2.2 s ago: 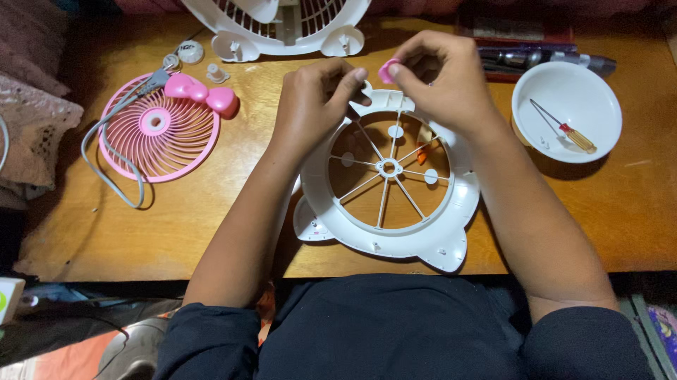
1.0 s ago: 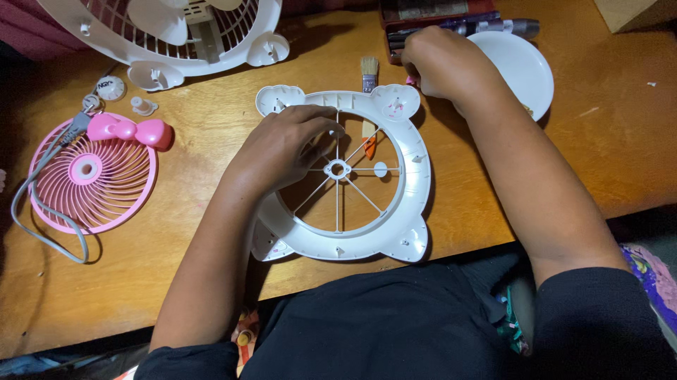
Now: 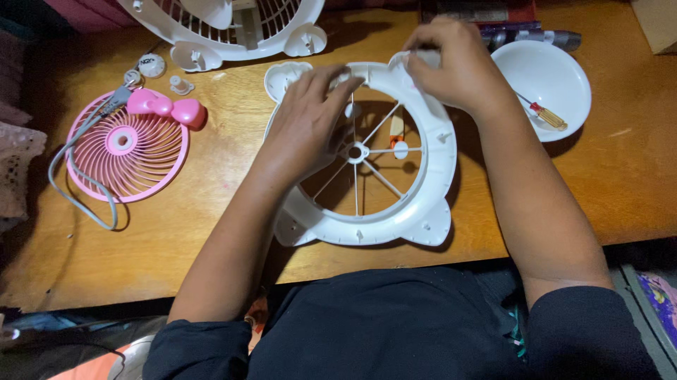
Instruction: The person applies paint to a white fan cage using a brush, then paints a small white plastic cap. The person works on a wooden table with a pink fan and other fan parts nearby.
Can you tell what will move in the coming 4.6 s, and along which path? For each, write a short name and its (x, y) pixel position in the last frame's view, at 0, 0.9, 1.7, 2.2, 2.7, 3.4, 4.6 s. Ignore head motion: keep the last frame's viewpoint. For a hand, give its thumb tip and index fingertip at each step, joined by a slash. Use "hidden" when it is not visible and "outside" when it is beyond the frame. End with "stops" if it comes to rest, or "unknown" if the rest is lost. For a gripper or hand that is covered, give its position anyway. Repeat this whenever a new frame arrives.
white cat-shaped fan cage frame: (355, 153) (323, 149) (352, 153) (353, 155) (354, 155) (352, 154) (349, 146)
left hand: (351, 125)/(359, 78) (320, 75)/(287, 40) (318, 96)/(301, 56) (320, 96)/(305, 56) (319, 98)/(306, 56) (323, 95)/(313, 53) (309, 93)/(294, 53)
right hand: (406, 61)/(411, 45) (364, 44)/(361, 31) (366, 52)/(357, 39) (369, 53)/(358, 38) (372, 22)/outside (363, 36)/(356, 24) (344, 17)/(341, 13)

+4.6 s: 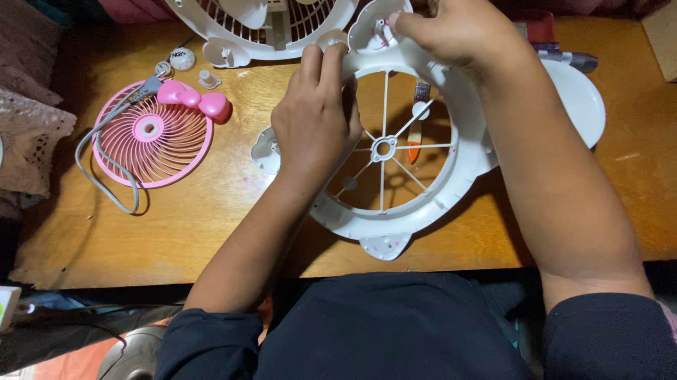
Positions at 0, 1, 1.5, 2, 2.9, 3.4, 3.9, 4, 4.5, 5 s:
white cat-shaped fan cage frame: (383, 149) (409, 159) (406, 164) (404, 173) (400, 174) (398, 172) (399, 171) (400, 170) (403, 170) (408, 171)
left hand: (349, 94)/(341, 53) (337, 76)/(333, 61) (358, 85)/(341, 54) (362, 87)/(337, 48) (357, 92)/(348, 68) (353, 85)/(341, 52) (351, 86)/(336, 45) (351, 89)/(336, 42) (350, 86)/(321, 28) (355, 93)/(337, 50)
right hand: (389, 22)/(385, 18) (360, 71)/(363, 54) (363, 75)/(365, 52) (363, 82)/(365, 64) (364, 74)/(359, 58) (357, 73)/(357, 57) (351, 77)/(351, 70) (351, 76)/(343, 65) (351, 71)/(349, 56) (354, 74)/(359, 60)

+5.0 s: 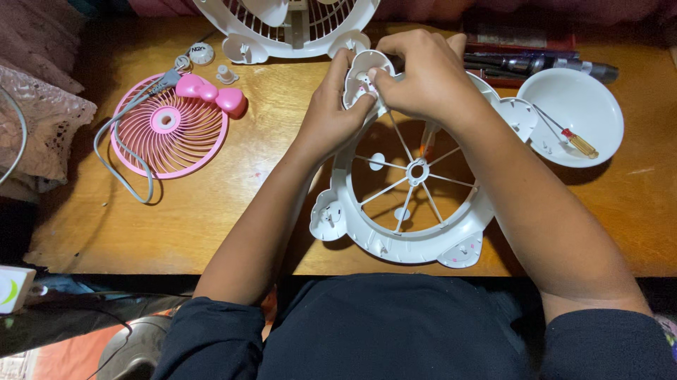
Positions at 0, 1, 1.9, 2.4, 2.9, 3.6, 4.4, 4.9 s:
small pink plastic heart: hidden hidden (360, 75) (345, 60) (371, 58) (415, 95) (468, 106) hidden
left hand: (371, 93)/(356, 51) (366, 83)/(361, 58) (366, 73)/(374, 66) (338, 60)/(350, 53) (375, 70)/(372, 45) (406, 107)/(410, 71) (382, 155)/(408, 146) (382, 155)/(408, 148)
right hand: (371, 75)/(376, 62) (372, 67)/(375, 58) (393, 56)/(387, 41) (393, 61)/(389, 52) (381, 84)/(381, 62) (417, 98)/(417, 79) (475, 105)/(470, 95) (458, 94)/(458, 92)

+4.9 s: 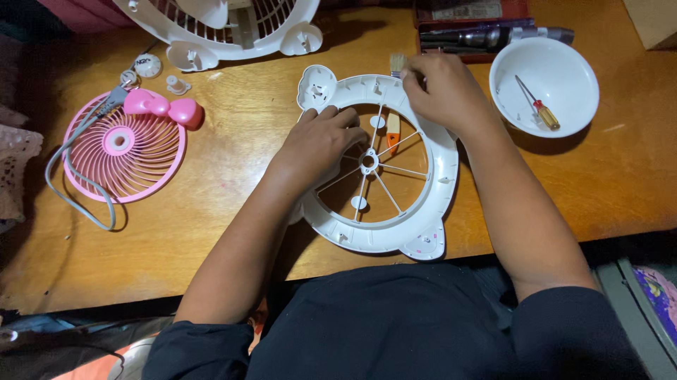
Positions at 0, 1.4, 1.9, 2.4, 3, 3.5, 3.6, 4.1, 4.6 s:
white cat-shaped fan cage frame: (368, 161) (330, 121) (332, 116) (330, 110) (320, 103) (332, 47) (333, 34) (329, 91) (324, 140)
paintbrush with orange-tipped handle: (394, 111) (394, 111) (376, 120) (388, 71) (430, 85) (450, 91) (454, 90) (455, 105) (436, 116)
left hand: (341, 148)/(365, 138) (281, 64)/(250, 42) (277, 64)/(252, 43) (299, 80)/(282, 62) (306, 121)/(318, 127) (204, 51)/(259, 55) (172, 51)/(244, 40) (193, 38)/(191, 25) (294, 85)/(285, 69)
right hand: (407, 75)/(409, 72) (406, 85)/(404, 82) (381, 136)/(371, 119) (391, 81)/(397, 52) (413, 96)/(417, 58) (443, 56)/(440, 58) (453, 43)/(443, 49) (444, 54)/(430, 75) (400, 80)/(392, 91)

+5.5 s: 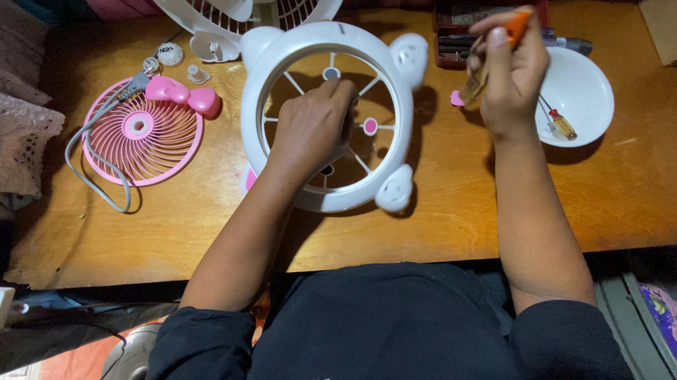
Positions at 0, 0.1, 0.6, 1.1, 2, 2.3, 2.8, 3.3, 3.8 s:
white cat-shaped fan cage frame: (329, 121) (322, 113) (320, 108) (319, 104) (323, 120) (324, 143) stops
paintbrush with orange-tipped handle: (492, 59) (499, 57) (481, 41) (433, 61) (425, 73) (433, 71) (426, 72) stops
left hand: (345, 117)/(343, 100) (337, 113)/(334, 91) (362, 118)/(340, 80) (359, 112)/(340, 72) (356, 119)/(338, 92) (362, 146)/(337, 118) (360, 154)/(364, 87) (348, 156)/(367, 92) (347, 156)/(367, 89)
right hand: (496, 30)/(481, 32) (507, 33)/(490, 34) (494, 58)/(494, 37) (421, 72)/(439, 55) (425, 79)/(425, 74) (433, 70)/(438, 66) (422, 67)/(440, 59) (430, 64)/(445, 59) (426, 61)/(439, 57)

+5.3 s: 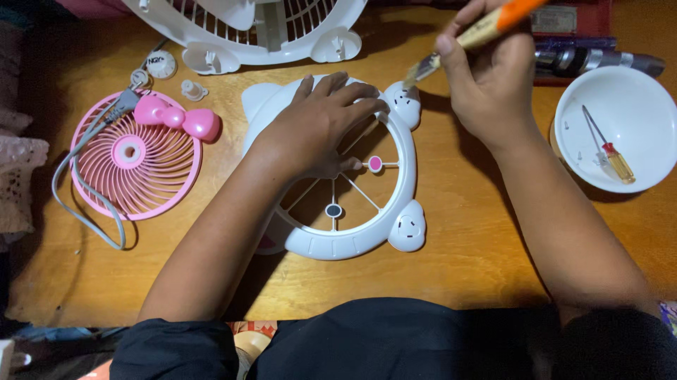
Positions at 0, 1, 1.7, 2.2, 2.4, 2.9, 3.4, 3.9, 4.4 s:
white cat-shaped fan cage frame: (333, 169) (362, 145) (378, 165) (402, 156) stops
paintbrush with orange-tipped handle: (471, 37) (499, 101) (571, 98) (568, 95) stops
left hand: (353, 171)/(381, 106) (390, 161)/(424, 89) (404, 180)/(446, 104) (431, 172)/(473, 96) stops
right hand: (441, 38)/(454, 27) (479, 95)/(492, 92) (545, 82)/(556, 91) (542, 87)/(551, 92) (544, 85)/(557, 91) (535, 86)/(546, 87) (529, 92)/(543, 93) (536, 87)/(553, 87) (540, 88)/(545, 89)

